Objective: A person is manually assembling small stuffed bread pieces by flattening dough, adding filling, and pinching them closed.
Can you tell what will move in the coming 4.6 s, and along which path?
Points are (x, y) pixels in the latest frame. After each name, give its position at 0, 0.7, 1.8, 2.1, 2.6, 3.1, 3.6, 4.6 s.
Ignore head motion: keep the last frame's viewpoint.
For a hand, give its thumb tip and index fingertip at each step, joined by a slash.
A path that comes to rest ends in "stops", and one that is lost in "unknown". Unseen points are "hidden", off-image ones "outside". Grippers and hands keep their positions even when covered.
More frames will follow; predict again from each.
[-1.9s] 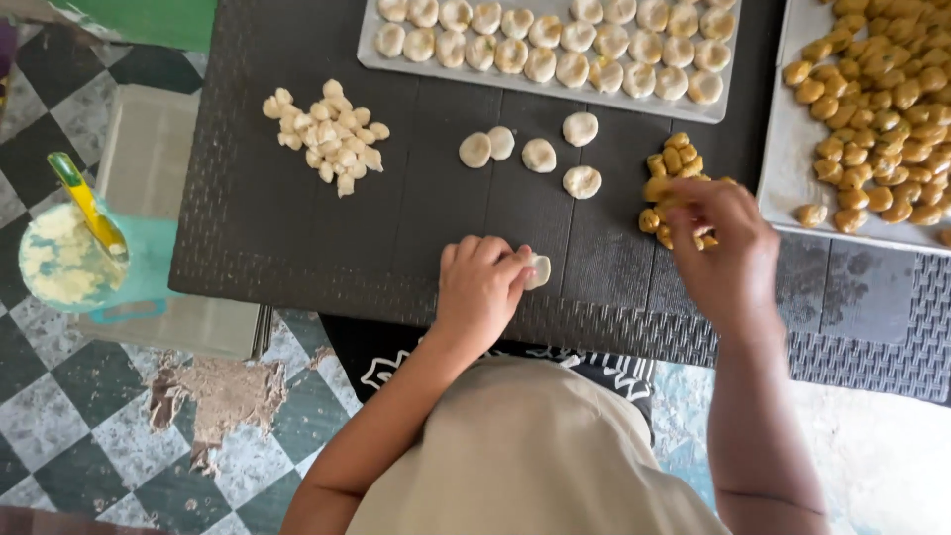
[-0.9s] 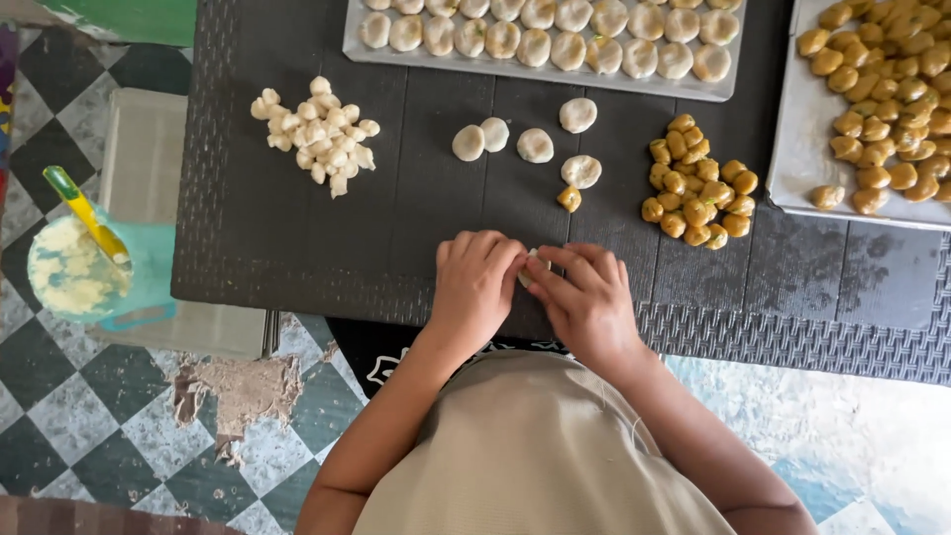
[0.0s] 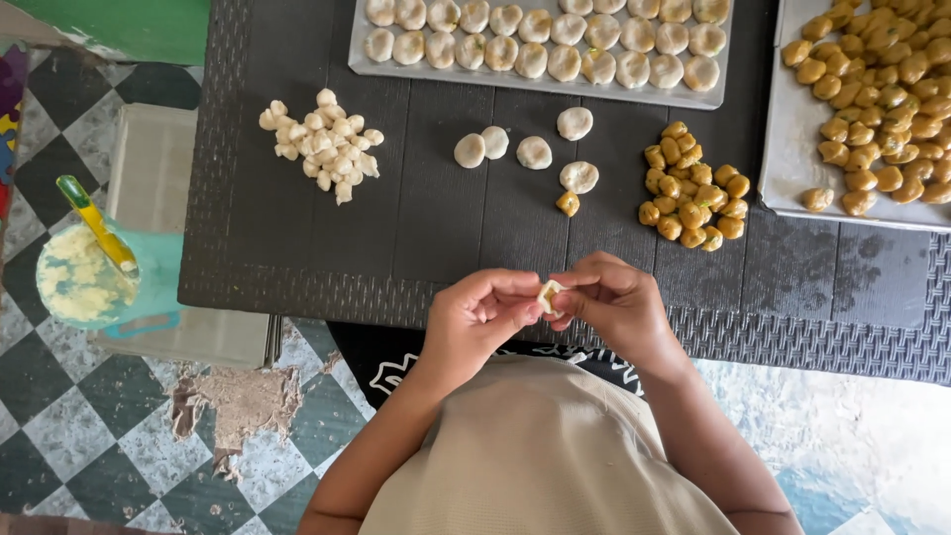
white dough piece: (550, 297) (533, 270) (542, 286) (544, 279) (621, 133) stops
white dough piece: hidden hidden hidden hidden hidden (351, 177) (546, 285) (521, 264)
yellow filling ball: (568, 204) (568, 204) (568, 204) (568, 204) (565, 206) (579, 244) stops
left hand: (543, 312)/(540, 279) (530, 278)/(529, 275) (497, 276)/(503, 263) (491, 279)/(499, 271) (339, 199)/(317, 189) (361, 190)/(343, 183) (540, 306)/(543, 283) (532, 302)/(517, 265)
right hand: (551, 302)/(552, 281) (548, 269)/(537, 247) (517, 294)/(518, 257) (522, 294)/(520, 272) (543, 216)/(561, 195) (572, 266)/(567, 249) (551, 297)/(544, 267) (564, 260)/(562, 235)

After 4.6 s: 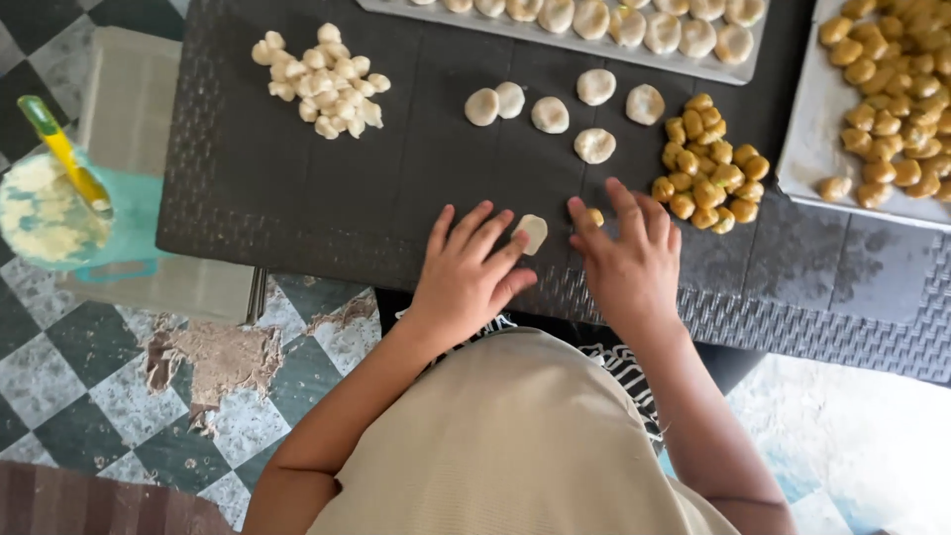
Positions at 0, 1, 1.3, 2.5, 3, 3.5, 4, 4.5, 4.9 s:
white dough piece: (529, 233) (521, 259) (536, 242) (526, 249) (527, 242) (573, 130) (547, 143) stops
yellow filling ball: (593, 218) (529, 266) hidden hidden hidden hidden hidden hidden hidden
left hand: (537, 274)/(525, 234) (514, 260)/(518, 237) (540, 255)/(536, 227) (505, 244)/(524, 234) unknown
right hand: (575, 232)/(575, 205) (518, 288)/(529, 247) (542, 254)/(546, 241) (530, 259)/(532, 219) (533, 240)/(527, 213) (559, 152)/(555, 167) (538, 271)/(538, 257) (550, 269)/(546, 259) (556, 263)/(554, 252)

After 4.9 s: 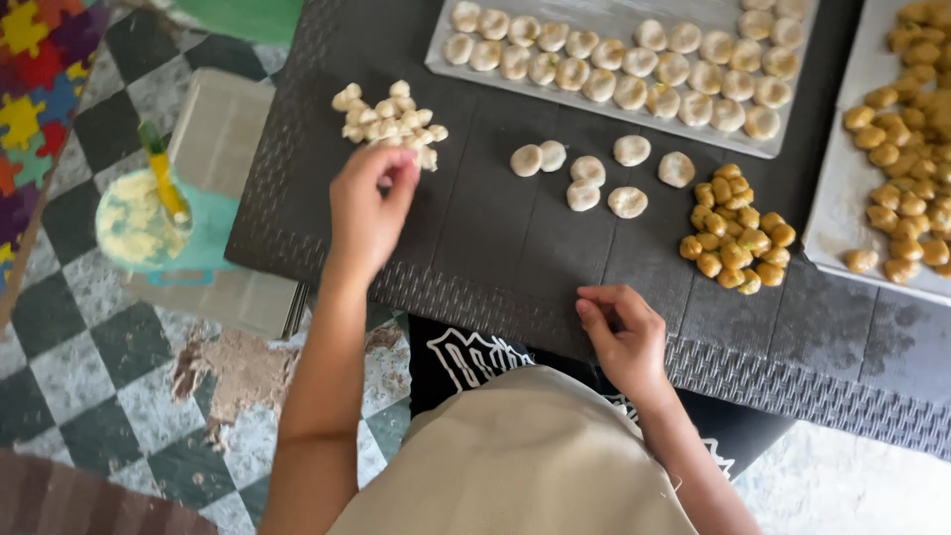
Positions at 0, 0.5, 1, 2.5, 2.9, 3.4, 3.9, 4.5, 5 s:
white dough piece: hidden (399, 161) hidden (592, 287) (578, 297) (610, 307) (579, 293) stops
yellow filling ball: hidden hidden hidden (595, 289) (602, 296) (610, 306) (582, 293) hidden hidden
left hand: (417, 166)/(416, 157) (398, 161)/(399, 159) (562, 281)/(582, 256) (587, 272)/(579, 273) (573, 299)/(576, 285) (601, 328)/(601, 293) (577, 296)/(576, 279) (578, 293)/(577, 279) (529, 283)/(555, 271)
right hand: (583, 302)/(581, 293) (561, 301)/(560, 288) (592, 274)/(595, 263) (589, 312)/(595, 293) (574, 305)/(579, 293) (605, 312)/(606, 295) (573, 313)/(570, 286) (587, 295)/(585, 275) (574, 297)/(576, 246)

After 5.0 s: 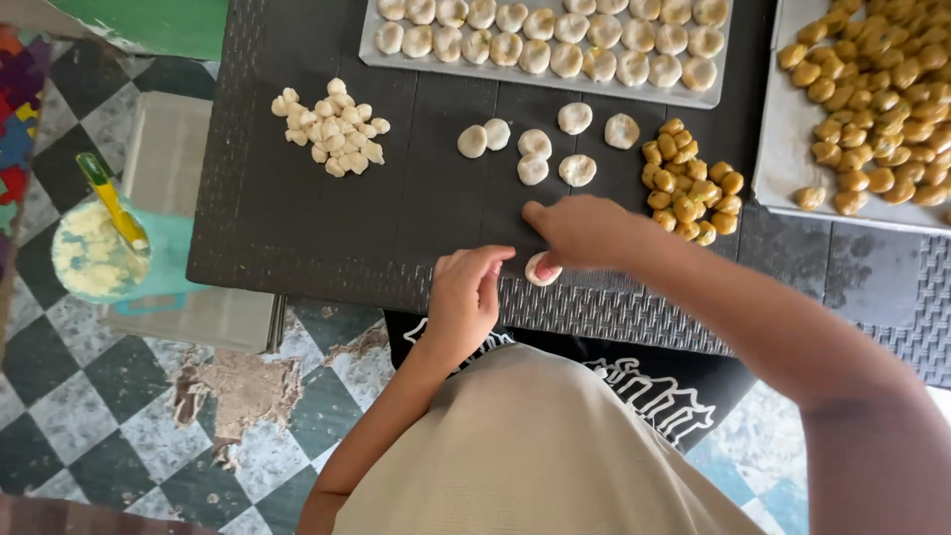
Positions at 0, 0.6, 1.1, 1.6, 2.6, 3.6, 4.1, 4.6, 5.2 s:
white dough piece: (541, 269) (552, 271) (405, 97) stops
yellow filling ball: hidden hidden hidden hidden hidden hidden (610, 213) (560, 255) hidden
yellow filling ball: hidden hidden hidden hidden hidden hidden (598, 224) (531, 255) (469, 216)
left hand: (490, 267)/(513, 252) (540, 284)/(540, 281) (399, 136)/(392, 124) (534, 275)/(549, 256) (519, 293)/(518, 255) (536, 281)/(531, 255) (518, 259)/(518, 252) (549, 269)/(533, 245) (509, 243)/(508, 232)
right hand: (537, 275)/(536, 225) (607, 269)/(620, 263) (592, 281)/(597, 267) (536, 270)/(536, 253) (631, 196)/(644, 156) (650, 187)/(686, 182) (606, 232)/(621, 195) (564, 254)/(564, 240) (592, 262)/(572, 281)

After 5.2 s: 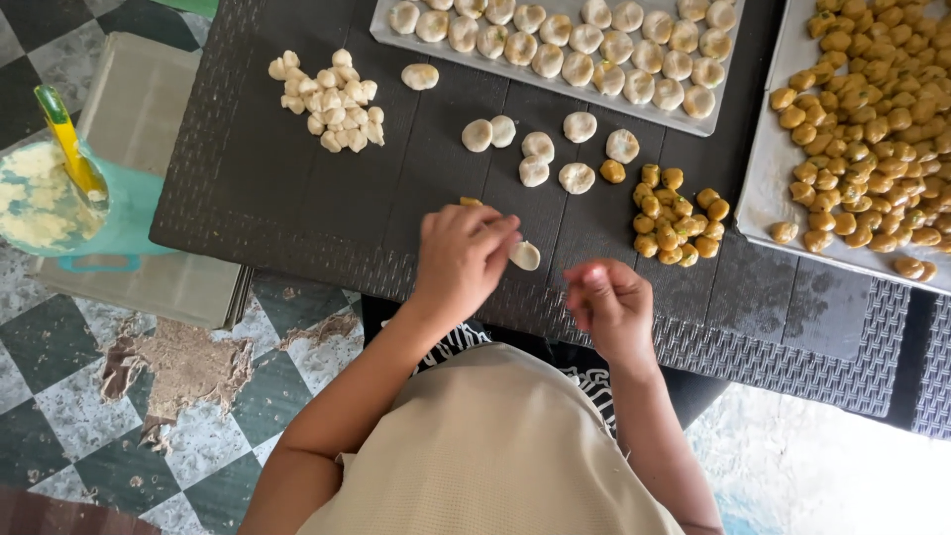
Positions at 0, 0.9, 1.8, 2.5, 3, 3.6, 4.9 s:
white dough piece: (525, 256) (525, 255) (549, 275) (552, 264) (540, 270) (527, 276) (436, 123)
left hand: (511, 236)/(512, 225) (522, 244)/(519, 239) (544, 276)/(544, 250) (563, 282)/(564, 258) (531, 268)/(534, 257) (528, 291)/(517, 218) (496, 231)/(493, 215)
right hand: (594, 263)/(570, 281) (526, 274)/(530, 259) (539, 296)/(548, 258) (569, 272)/(550, 260) (548, 266)/(542, 236) (524, 278)/(538, 241) (592, 271)/(600, 262)

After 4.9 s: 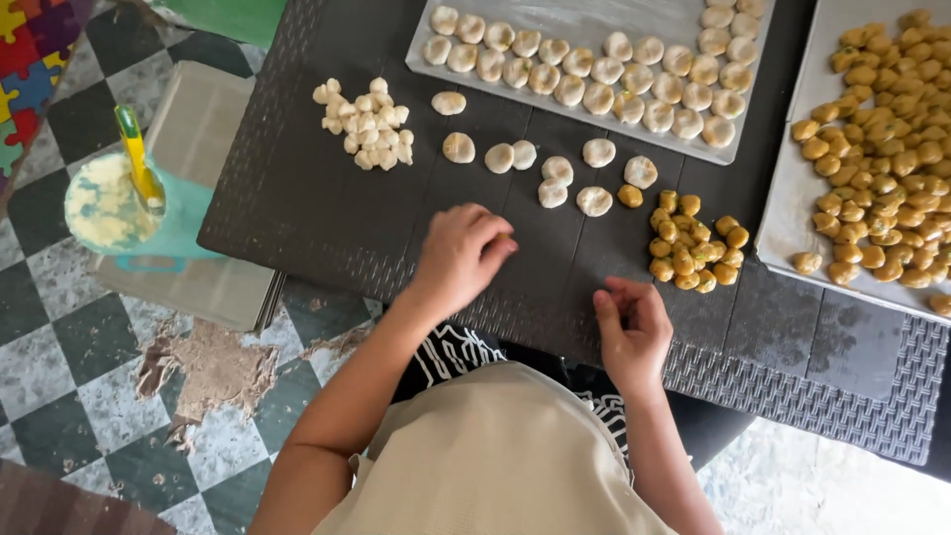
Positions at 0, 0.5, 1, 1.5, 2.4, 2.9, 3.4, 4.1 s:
white dough piece: hidden hidden (509, 222) (522, 244) (542, 276) (532, 280) (548, 283) (529, 294)
yellow filling ball: hidden (618, 308) (614, 279) (608, 275) (562, 278) (556, 280) (549, 283) hidden
left hand: (511, 249)/(509, 234) (434, 147)/(436, 140) (509, 228)/(510, 214) (535, 313)/(540, 260) (537, 270)/(539, 265) (530, 288)/(533, 263) (537, 296)/(541, 261) (533, 310)/(536, 293)
right hand: (604, 292)/(612, 283) (598, 308)/(616, 295) (591, 289)/(600, 274) (527, 288)/(535, 270) (558, 289)/(578, 263) (536, 283)/(545, 274) (544, 288)/(552, 271) (540, 297)/(540, 292)

